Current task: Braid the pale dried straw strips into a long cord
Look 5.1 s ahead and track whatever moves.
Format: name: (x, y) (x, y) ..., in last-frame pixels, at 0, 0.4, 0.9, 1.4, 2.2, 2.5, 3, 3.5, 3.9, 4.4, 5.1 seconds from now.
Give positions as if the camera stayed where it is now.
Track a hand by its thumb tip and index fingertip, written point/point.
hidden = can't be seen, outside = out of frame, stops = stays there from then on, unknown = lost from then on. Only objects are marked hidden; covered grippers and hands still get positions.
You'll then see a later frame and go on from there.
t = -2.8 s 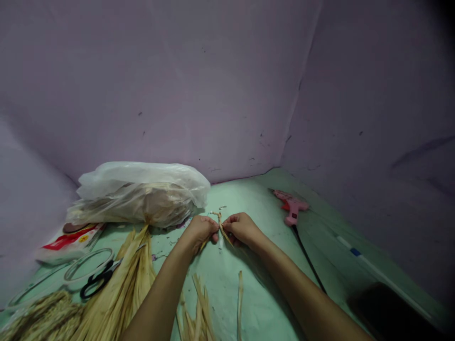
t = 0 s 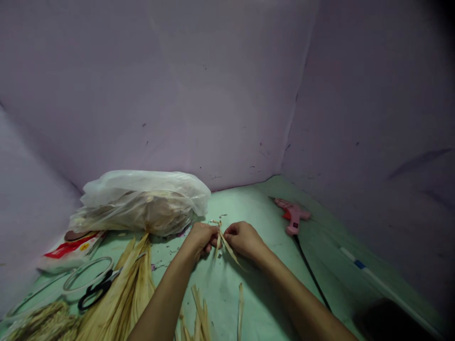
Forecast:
left hand: (221, 228)/(221, 239) (222, 225)/(216, 236) (217, 238)/(216, 242) unknown
right hand: (227, 237)/(225, 239) (223, 238)/(224, 242) (228, 236)/(224, 238) (221, 235)/(220, 239) (223, 235)/(221, 237) (220, 234)/(221, 237) (221, 235)/(219, 235) (223, 236)/(220, 237) (222, 235)/(220, 236) (224, 236)/(224, 235) (218, 250)/(214, 249)

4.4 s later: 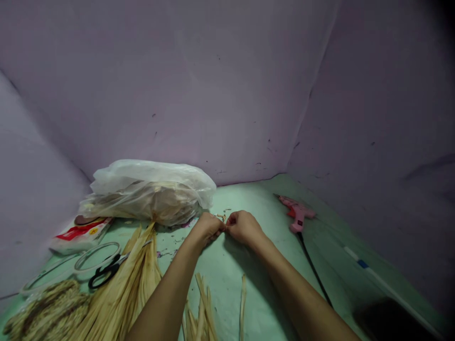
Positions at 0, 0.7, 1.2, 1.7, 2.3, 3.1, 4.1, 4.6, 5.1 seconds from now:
left hand: (226, 229)/(221, 229) (222, 230)/(220, 228) (225, 227)/(221, 229) (222, 229)/(221, 231) (219, 229)/(221, 231) (236, 246)/(238, 244) (226, 230)/(225, 232) (226, 229)/(222, 230) (227, 233)/(223, 230)
right hand: (228, 229)/(228, 228) (223, 242)/(219, 240) (225, 226)/(223, 229) (228, 225)/(226, 231) (227, 228)/(227, 232) (229, 228)/(228, 232) (231, 230)/(230, 232) (233, 236)/(229, 232) (236, 241)/(230, 238)

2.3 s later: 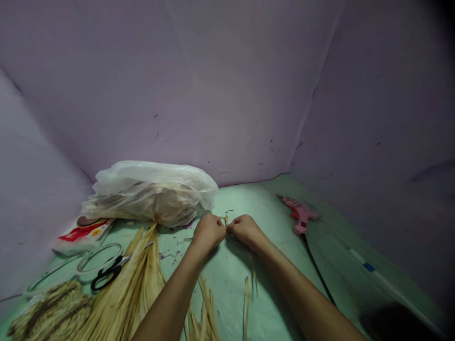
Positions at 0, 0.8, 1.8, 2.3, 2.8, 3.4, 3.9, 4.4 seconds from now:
left hand: (221, 230)/(223, 233) (239, 248)/(241, 246) (228, 232)/(227, 233) (228, 230)/(224, 232) (229, 234)/(225, 232) (228, 237)/(223, 234) (225, 236)/(225, 236) (230, 246)/(230, 245)
right hand: (229, 229)/(229, 233) (231, 229)/(230, 233) (233, 232)/(232, 234) (235, 237)/(231, 234) (239, 243)/(232, 239) (263, 229)/(253, 221) (229, 233)/(229, 233) (231, 234)/(229, 234)

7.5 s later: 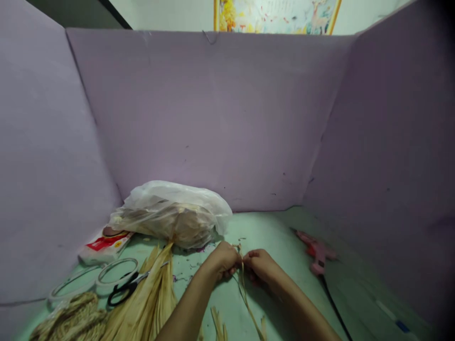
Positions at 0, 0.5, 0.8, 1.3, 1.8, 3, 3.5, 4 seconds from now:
pale straw braid: (241, 259) (240, 255) (241, 253) (241, 259) (243, 258) (243, 266) (242, 275) (241, 285)
left hand: (242, 264)/(239, 266) (237, 265)/(236, 265) (250, 279)/(254, 274) (241, 253)/(241, 249) (245, 263)/(245, 268) (243, 269)/(242, 271) unknown
right hand: (244, 263)/(244, 266) (245, 266)/(245, 267) (246, 264)/(247, 267) (244, 262)/(247, 267) (245, 266)/(247, 268) (277, 287)/(271, 292) (129, 269)/(133, 276) (60, 297)/(69, 286)

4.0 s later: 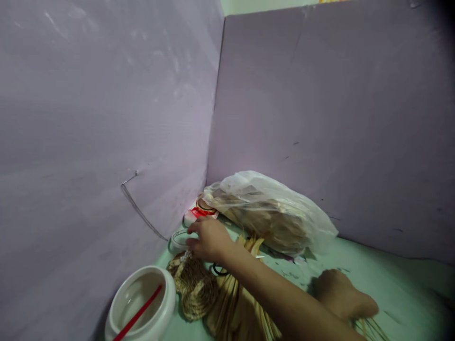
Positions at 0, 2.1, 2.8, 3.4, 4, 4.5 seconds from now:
pale straw braid: (368, 327) hidden (371, 297) (366, 294) (360, 293) (365, 287)
thick silvery wire ring: hidden (368, 248) (384, 252) stops
thin silvery wire ring: (183, 239) (367, 248) (384, 252) stops
right hand: (188, 244)/(187, 236) (375, 254)/(366, 248) (368, 299)/(376, 307) (368, 304)/(374, 309) (367, 302)/(369, 312) (373, 309)/(372, 310)

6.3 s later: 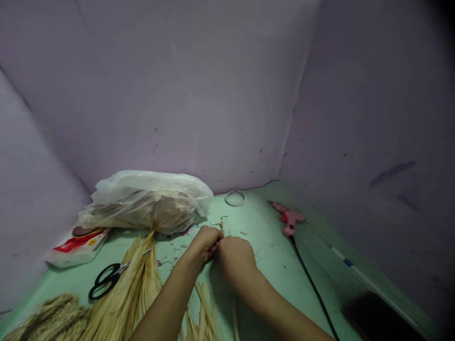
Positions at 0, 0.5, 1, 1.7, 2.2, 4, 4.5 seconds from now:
left hand: (223, 241)/(218, 240) (223, 244)/(221, 242) (223, 244)/(220, 244) (226, 251)/(222, 248) (216, 231)/(218, 232) (224, 247)/(222, 247) (224, 244)/(217, 242)

